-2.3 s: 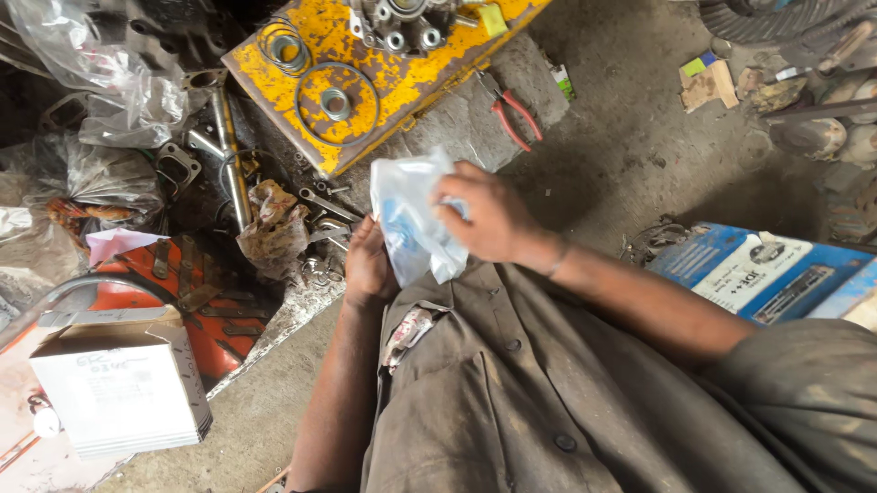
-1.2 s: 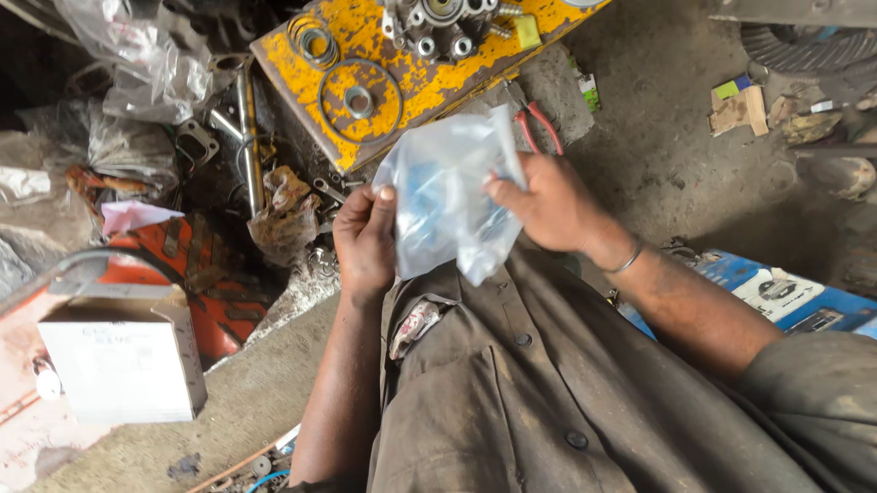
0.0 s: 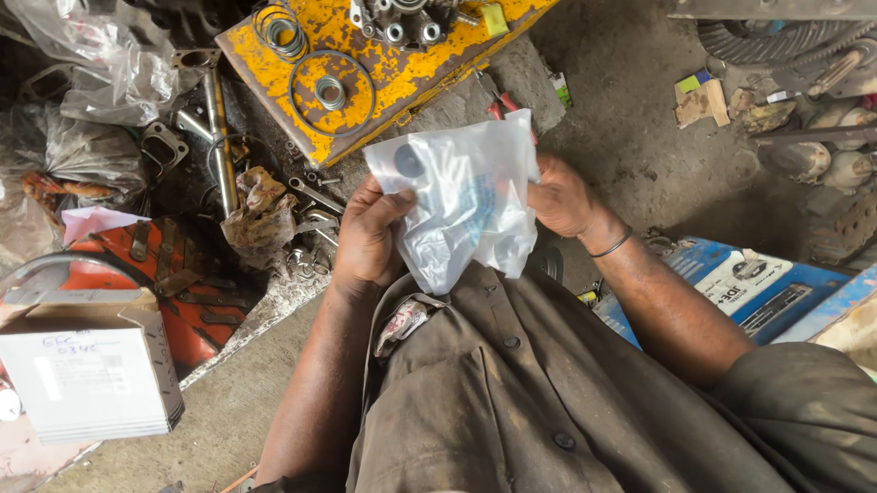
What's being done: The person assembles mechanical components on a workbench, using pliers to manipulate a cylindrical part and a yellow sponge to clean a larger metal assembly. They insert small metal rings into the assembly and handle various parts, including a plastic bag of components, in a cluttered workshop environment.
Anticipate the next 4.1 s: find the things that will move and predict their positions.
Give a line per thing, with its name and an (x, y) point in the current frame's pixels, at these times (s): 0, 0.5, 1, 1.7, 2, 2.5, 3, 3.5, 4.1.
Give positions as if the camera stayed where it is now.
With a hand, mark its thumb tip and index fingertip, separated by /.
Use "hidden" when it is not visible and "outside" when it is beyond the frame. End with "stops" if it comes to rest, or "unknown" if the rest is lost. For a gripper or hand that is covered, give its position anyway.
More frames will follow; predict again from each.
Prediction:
translucent plastic parts bag with blue print: (456, 199) (444, 204) (406, 213) (226, 263) (241, 315) (289, 285) (314, 279) (392, 324) (374, 330)
left hand: (407, 195)/(414, 171) (385, 164)/(408, 150) (367, 163)/(398, 161) (245, 196)/(275, 194) (262, 221)/(285, 229) (297, 234)/(310, 244) (279, 237)/(293, 253) (297, 272)/(307, 296) (399, 250)/(420, 244)
right hand: (500, 183)/(482, 171) (481, 217)/(459, 177) (429, 232)/(410, 161) (577, 166)/(574, 151) (547, 198)/(544, 192) (516, 263)/(530, 270) (527, 281)/(534, 288) (533, 258)/(533, 264) (532, 251)/(519, 250)

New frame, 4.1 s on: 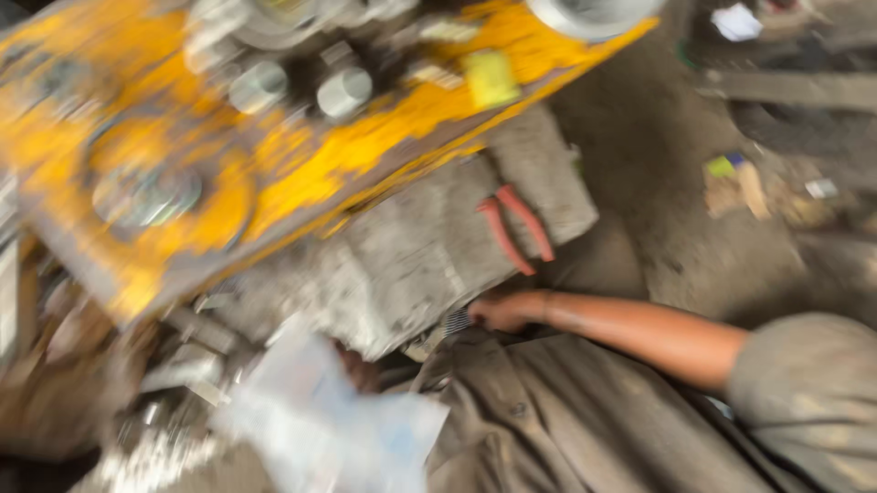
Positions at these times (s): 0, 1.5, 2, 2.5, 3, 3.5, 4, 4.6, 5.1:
translucent plastic parts bag with blue print: (326, 418) (400, 364) (388, 378) (384, 373) (381, 374) (403, 289) (407, 289) (421, 265) (410, 265)
dirty brown rag: (68, 383) (68, 383) (68, 383) (68, 383) (68, 383) (68, 383) (68, 383) (68, 383) outside
tiny dark metal insert: hidden (442, 330) hidden hidden hidden (486, 241) hidden hidden hidden
left hand: (363, 325)/(386, 319) (347, 340)/(359, 314) (340, 336)/(351, 310) (335, 335)/(350, 318) (328, 332)/(335, 311) (345, 324)/(337, 310) (393, 336)/(322, 307) (192, 404)/(119, 419) outside
right hand: (490, 326)/(477, 323) (433, 346)/(397, 323) (426, 371)/(393, 361) (420, 356)/(388, 345) (430, 361)/(396, 352) (465, 247)/(450, 228) (472, 242)/(453, 238) (455, 213)/(444, 204) (441, 211)/(428, 202)

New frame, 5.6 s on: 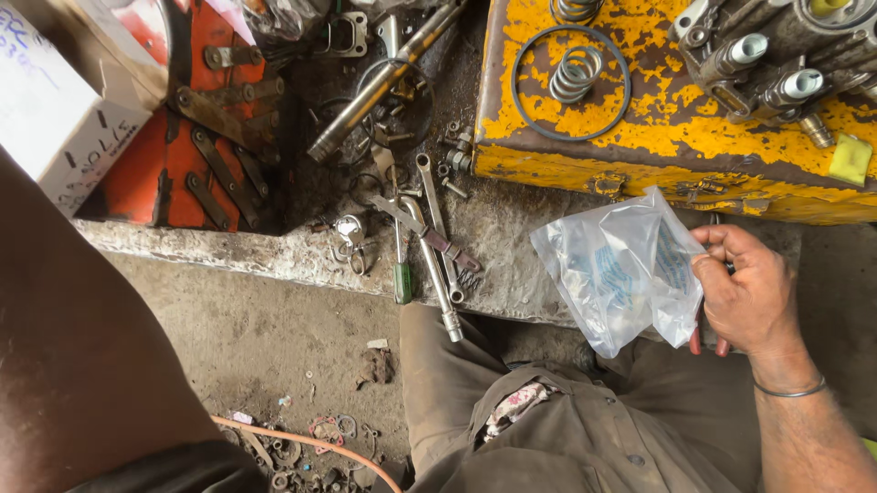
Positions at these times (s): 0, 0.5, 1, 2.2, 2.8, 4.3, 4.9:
translucent plastic parts bag with blue print: (619, 270) (613, 263) (615, 281) (639, 354) (647, 323) (686, 294) (686, 294)
dirty brown rag: (214, 64) (126, 36) hidden (109, 15) stops
small dark cylindrical valve piece: hidden hidden hidden hidden hidden (569, 286) (604, 318)
left hand: (183, 12)/(196, 22) (225, 17)/(230, 25) (245, 11)/(246, 28) (386, 118)/(389, 117) (367, 117)/(361, 120) (558, 284)/(555, 273) (595, 324)/(601, 314)
right hand: (699, 259)/(686, 243) (692, 248)/(678, 232) (698, 261)/(687, 243) (687, 352)/(673, 330) (692, 326)/(684, 311) (611, 321)/(597, 292) (655, 349)/(659, 337)

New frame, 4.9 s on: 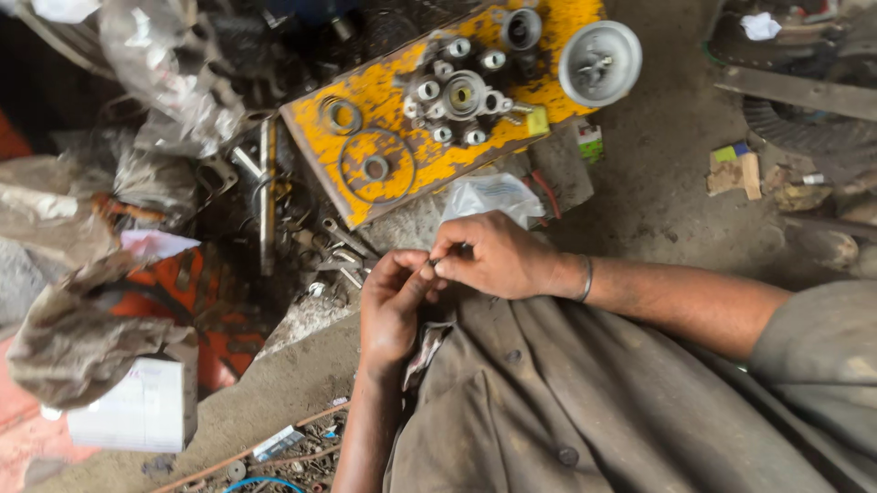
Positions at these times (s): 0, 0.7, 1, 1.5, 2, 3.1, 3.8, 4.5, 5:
small dark cylindrical valve piece: (429, 264) (443, 250) (440, 260) (442, 269) (446, 270) (454, 269) (447, 267) (452, 270) (464, 273)
tiny dark metal insert: hidden (478, 247) (471, 260) (461, 270) hidden hidden (458, 266) (460, 269) (472, 274)
left hand: (426, 271)/(427, 263) (433, 262)/(437, 251) (433, 269)/(439, 252) (439, 284)/(444, 264) (444, 284)/(447, 272) (457, 283)/(459, 264) (446, 280)/(444, 257) (448, 279)/(449, 266) (459, 280)/(463, 268)
right hand: (439, 268)/(443, 259) (482, 255)/(466, 246) (472, 271)/(462, 256) (463, 282)/(461, 266) (460, 275)/(458, 275) (492, 232)/(485, 226) (466, 275)/(457, 244) (461, 271)/(457, 254) (473, 260)/(465, 256)

